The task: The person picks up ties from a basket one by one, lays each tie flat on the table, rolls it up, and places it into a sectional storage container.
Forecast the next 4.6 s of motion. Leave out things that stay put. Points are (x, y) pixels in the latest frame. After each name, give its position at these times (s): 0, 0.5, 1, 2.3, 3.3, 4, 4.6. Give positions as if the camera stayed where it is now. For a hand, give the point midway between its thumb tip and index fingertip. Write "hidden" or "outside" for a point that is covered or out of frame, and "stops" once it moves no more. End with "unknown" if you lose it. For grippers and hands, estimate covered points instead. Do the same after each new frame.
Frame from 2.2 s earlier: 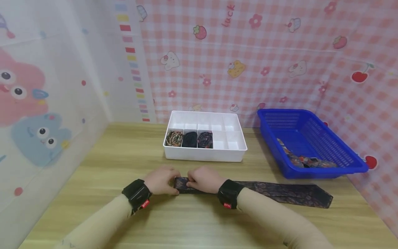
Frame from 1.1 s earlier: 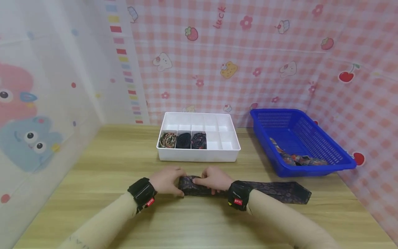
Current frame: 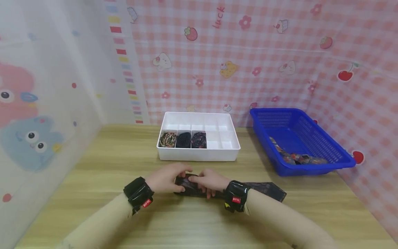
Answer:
dark brown patterned tie: (194, 187) (189, 188) (182, 186) (188, 185) (195, 186) (206, 185) (206, 188)
left hand: (187, 177) (178, 183) (181, 173) (189, 174) (187, 184) (209, 172) (210, 179)
right hand: (193, 181) (192, 181) (183, 177) (192, 179) (201, 181) (212, 180) (213, 173)

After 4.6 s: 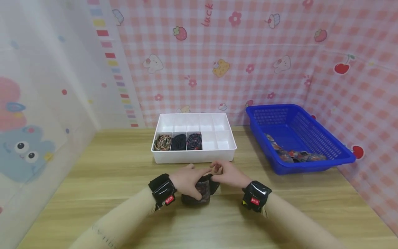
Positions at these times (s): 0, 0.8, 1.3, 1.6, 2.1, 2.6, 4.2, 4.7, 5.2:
dark brown patterned tie: (202, 190) (196, 188) (197, 188) (197, 171) (217, 130) (220, 133) (212, 135) (207, 133) (207, 133)
blue and orange floral tie: (294, 156) (294, 156) (294, 156) (294, 156) (294, 156) (294, 156) hidden (244, 141) (207, 166)
left hand: (205, 181) (197, 185) (200, 187) (202, 162) (212, 130) (214, 132) (222, 135) (220, 124) (213, 143)
right hand: (208, 174) (203, 196) (201, 190) (214, 169) (221, 166) (221, 166) unknown

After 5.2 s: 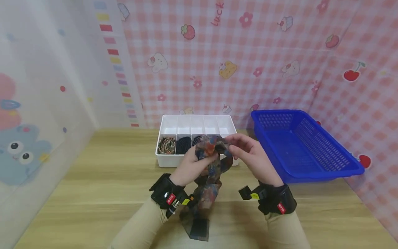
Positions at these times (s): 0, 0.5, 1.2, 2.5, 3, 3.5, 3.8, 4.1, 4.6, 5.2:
blue and orange floral tie: (210, 173) (206, 182) (183, 130) (183, 205) (137, 206) (184, 191) (186, 186) (185, 187) (191, 189) (193, 209)
left hand: (218, 151) (213, 153) (77, 125) unknown
right hand: (224, 145) (216, 153) (281, 146) (170, 184) (199, 203) (270, 194) (265, 195) (249, 201) (283, 211) unknown

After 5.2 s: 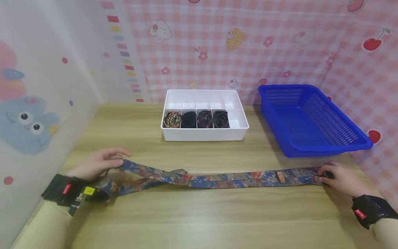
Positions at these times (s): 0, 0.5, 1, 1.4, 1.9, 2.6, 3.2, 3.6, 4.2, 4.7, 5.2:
blue and orange floral tie: (199, 181) (192, 179) (190, 183) (190, 188) (188, 188) (192, 189) (187, 177) (193, 172) (204, 175) (174, 173) (203, 180)
left hand: (132, 160) (181, 152) (174, 157) (123, 125) (106, 95) (156, 137) (94, 143) (94, 151) (129, 158) (233, 172) (218, 164)

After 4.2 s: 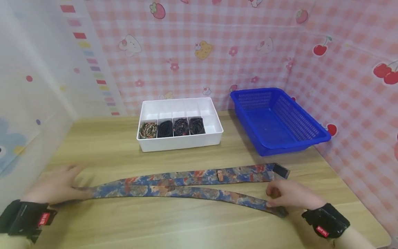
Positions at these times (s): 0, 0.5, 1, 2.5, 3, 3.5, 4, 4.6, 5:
blue and orange floral tie: (180, 182) (148, 182) (180, 187) (207, 174) (193, 172) (171, 180) (169, 181) (173, 181) (210, 178)
left hand: (102, 172) (206, 175) (193, 169) (202, 170) (132, 172) (70, 189) (69, 187) (73, 177) (105, 171)
right hand: (262, 194) (229, 188) (223, 169) (264, 170) (285, 165) (270, 169) (266, 171) (233, 176) (133, 174)

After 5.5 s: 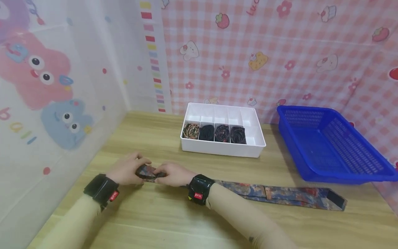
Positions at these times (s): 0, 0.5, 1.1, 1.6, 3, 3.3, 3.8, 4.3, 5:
blue and orange floral tie: (239, 190) (238, 190) (241, 189) (249, 191) stops
left hand: (149, 171) (141, 173) (142, 170) (162, 174) (167, 178) (157, 177) (168, 167) (167, 175) (168, 173)
right hand: (155, 175) (148, 171) (152, 175) (163, 173) (169, 177) (168, 178) (170, 172) (179, 175) (180, 174)

